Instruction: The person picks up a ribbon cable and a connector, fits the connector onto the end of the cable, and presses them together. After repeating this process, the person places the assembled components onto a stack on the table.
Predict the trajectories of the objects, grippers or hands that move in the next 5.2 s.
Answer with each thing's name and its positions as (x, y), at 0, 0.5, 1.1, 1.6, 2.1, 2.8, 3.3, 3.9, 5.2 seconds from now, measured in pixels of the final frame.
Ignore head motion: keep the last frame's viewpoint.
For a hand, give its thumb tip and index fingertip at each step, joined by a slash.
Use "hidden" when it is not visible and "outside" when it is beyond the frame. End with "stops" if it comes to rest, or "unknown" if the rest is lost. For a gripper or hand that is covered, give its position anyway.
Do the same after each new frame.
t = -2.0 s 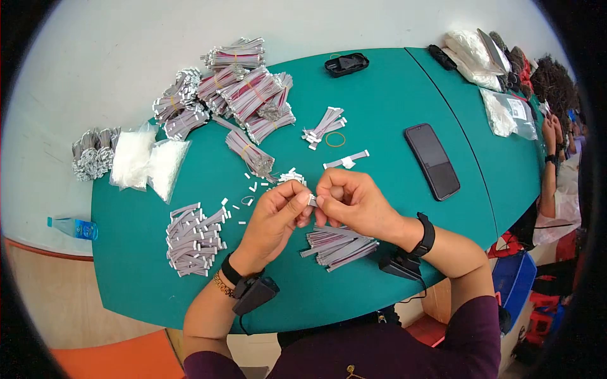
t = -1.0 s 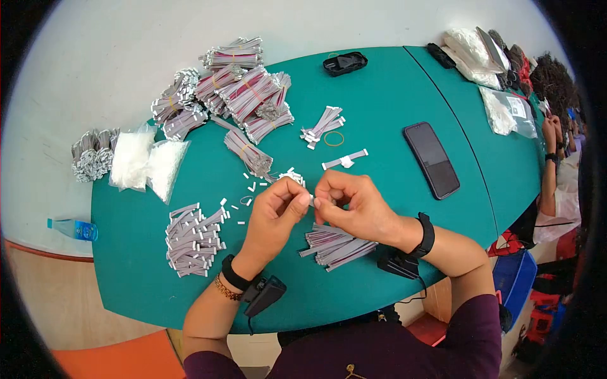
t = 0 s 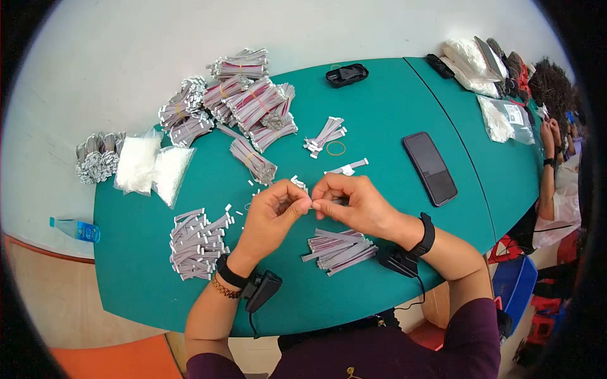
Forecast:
gray ribbon cable: (315, 204) (329, 187) (321, 215) (324, 213) (323, 212) (319, 196) (321, 199) (333, 197) (332, 195)
small white connector: (321, 210) (327, 215) (333, 232) (339, 228) (338, 226) hidden hidden hidden hidden
left hand: (307, 199)/(305, 201) (321, 212)/(319, 209) (309, 200)/(307, 200) (308, 202)/(306, 202) (304, 197)/(304, 196) (309, 202)/(310, 198) (309, 200)/(309, 199) (274, 198)/(275, 187) (300, 202)/(306, 192)
right hand: (318, 204)/(320, 203) (330, 174)/(333, 179) (314, 207)/(316, 214) (316, 202)/(319, 214) (317, 200)/(317, 212) (318, 198)/(321, 204) (316, 205)/(320, 206) (317, 200)/(324, 204) (321, 201)/(325, 203)

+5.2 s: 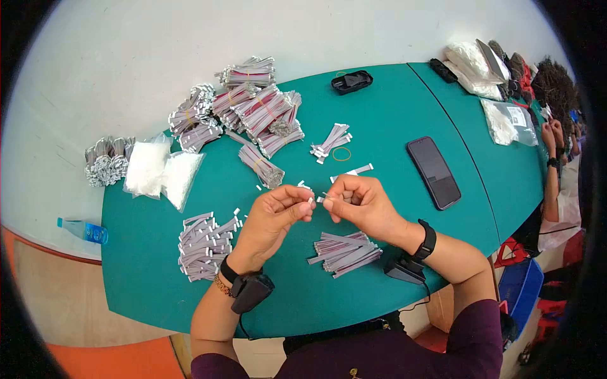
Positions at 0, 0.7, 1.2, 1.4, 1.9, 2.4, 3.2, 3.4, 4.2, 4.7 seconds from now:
left hand: (307, 206)/(312, 196) (318, 213)/(316, 201) (305, 205)/(312, 198) stops
right hand: (326, 204)/(331, 207) (325, 207)/(329, 211) (325, 208)/(331, 211) (325, 211)/(331, 214) (324, 212)/(329, 217) (324, 211)/(329, 216) (325, 212)/(333, 217) stops

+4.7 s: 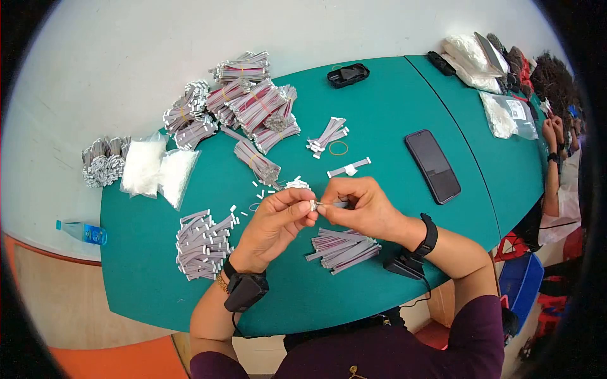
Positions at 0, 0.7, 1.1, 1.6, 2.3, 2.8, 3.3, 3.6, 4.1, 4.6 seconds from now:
gray ribbon cable: (335, 204) (333, 203) (335, 205) (332, 202) (322, 202) (320, 202) (318, 203) (319, 205) (332, 204) (320, 200)
right hand: (324, 211)/(328, 214) (325, 211)/(332, 215) (324, 211)/(331, 214) (322, 206)/(326, 212) (320, 206)/(322, 213) (322, 197)/(323, 210) (321, 200)/(319, 212) (323, 199)/(319, 213) (321, 204)/(318, 203) (321, 201)/(323, 203)

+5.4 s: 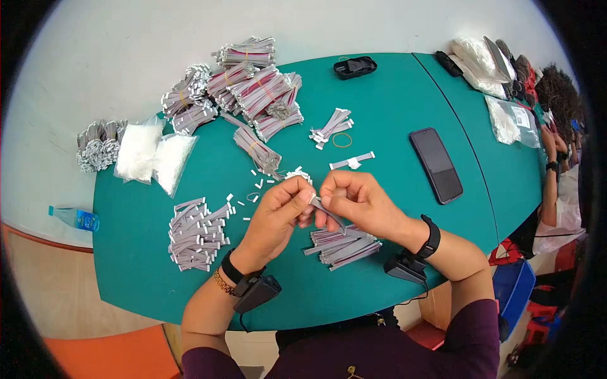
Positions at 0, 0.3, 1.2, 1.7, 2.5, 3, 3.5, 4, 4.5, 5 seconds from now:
gray ribbon cable: (329, 213) (329, 213) (323, 207) (323, 205) (323, 205) (324, 207) (322, 205) (320, 204) (314, 190) (312, 185)
left hand: (310, 189)/(312, 203) (308, 189)/(310, 203) (309, 188)/(311, 204) (309, 187)/(311, 204) (316, 194)/(312, 208) (315, 194)/(311, 208) (318, 196)/(311, 207) (316, 196)/(312, 207) (296, 179)/(293, 189) (284, 176)/(281, 185)
right hand: (324, 200)/(325, 206) (323, 199)/(325, 206) (323, 200)/(326, 205) (324, 199)/(327, 205) (327, 205)/(335, 206) (327, 208)/(334, 209) (325, 207)/(331, 208) (322, 203)/(325, 208) (333, 193)/(334, 204) (345, 188)/(347, 196)

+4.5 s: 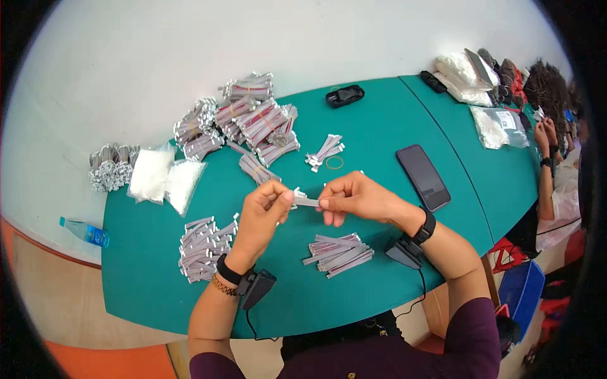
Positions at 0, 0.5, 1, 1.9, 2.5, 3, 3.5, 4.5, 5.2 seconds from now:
gray ribbon cable: (307, 202) (304, 196) (201, 256) hidden hidden hidden hidden hidden hidden
gray ribbon cable: hidden hidden hidden (343, 222) (327, 198) (332, 214) (335, 217) (334, 219) (333, 224)
left hand: (292, 193)/(290, 202) (281, 190)/(280, 198) (190, 254)/(188, 261) (274, 225)/(272, 222) (313, 206)/(316, 200) (311, 204)/(315, 198) (317, 207)/(319, 202) (320, 209)/(321, 204) (316, 205)/(318, 204)
right hand: (323, 203)/(324, 213) (331, 197)/(334, 204) (333, 250)/(338, 241) (340, 214)/(337, 215) (331, 186)/(325, 194) (329, 202)/(324, 204) (329, 205)/(324, 207) (328, 209)/(327, 212) (325, 213)/(324, 217)

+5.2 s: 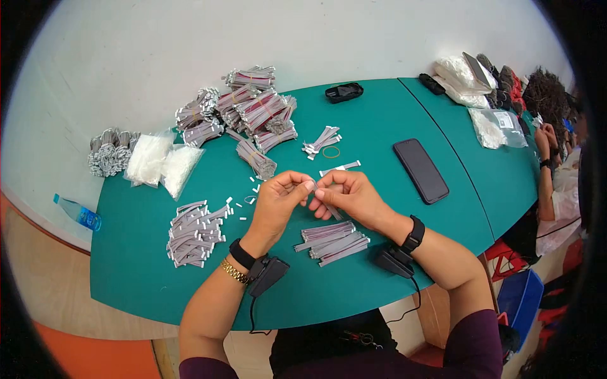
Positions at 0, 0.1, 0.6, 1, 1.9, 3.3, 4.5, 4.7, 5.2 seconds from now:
gray ribbon cable: (327, 203) (328, 203) (321, 186) (323, 184) stops
right hand: (319, 190)/(317, 196) (320, 190)/(317, 195) (320, 188)/(319, 192) (325, 185)/(326, 190) stops

